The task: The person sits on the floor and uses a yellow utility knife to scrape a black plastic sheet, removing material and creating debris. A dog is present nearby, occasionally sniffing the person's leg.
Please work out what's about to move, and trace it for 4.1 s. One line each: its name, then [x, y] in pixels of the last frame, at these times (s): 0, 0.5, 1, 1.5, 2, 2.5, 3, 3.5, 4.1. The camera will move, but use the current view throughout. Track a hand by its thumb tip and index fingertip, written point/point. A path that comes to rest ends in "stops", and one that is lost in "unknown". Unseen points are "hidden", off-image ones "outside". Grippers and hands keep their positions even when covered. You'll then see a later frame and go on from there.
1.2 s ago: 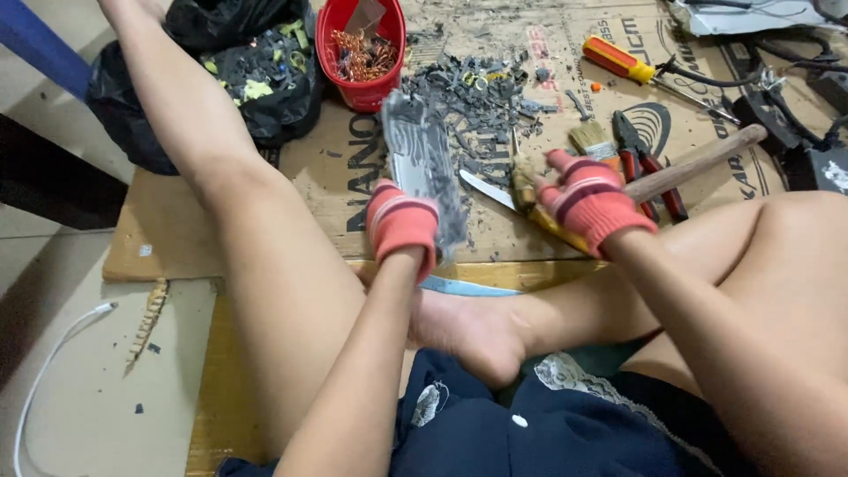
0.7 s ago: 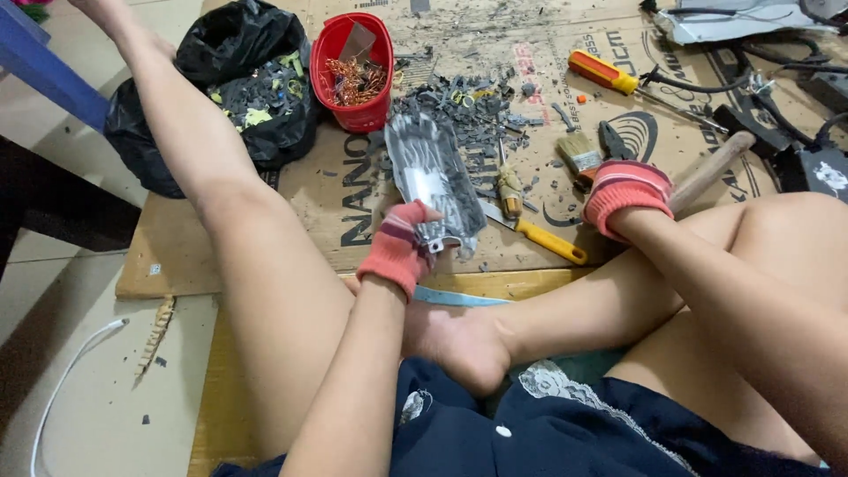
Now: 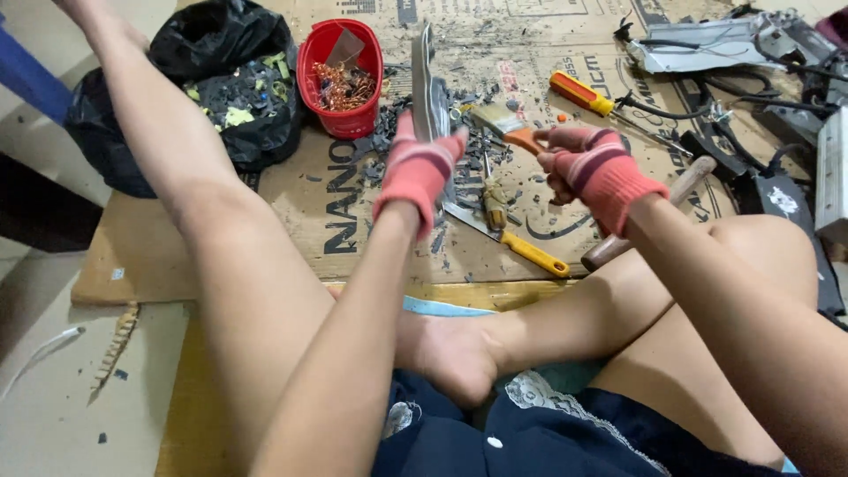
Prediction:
gray metal casing plate: [428, 93] [423, 111] [422, 131] [422, 134] [425, 126] [397, 138] [393, 121] [384, 120] [406, 122]
orange-handled paintbrush: [517, 133] [490, 131] [498, 112] [441, 163] [475, 117] [472, 138] [500, 164] [474, 173] [471, 170]
left hand: [466, 137]/[431, 110] [444, 128]/[420, 124] [435, 147]/[412, 138] [406, 100]/[410, 122] [457, 158]/[429, 134] [434, 152]/[395, 155] [428, 153]/[393, 156] [433, 154]/[400, 153] [455, 149]/[423, 144]
right hand: [544, 159]/[547, 134] [512, 160]/[499, 145] [509, 121]/[507, 122] [485, 189]/[460, 163] [479, 140]/[490, 118] [505, 157]/[514, 118] [527, 143]/[539, 140] [494, 166]/[497, 157] [498, 157]/[497, 144]

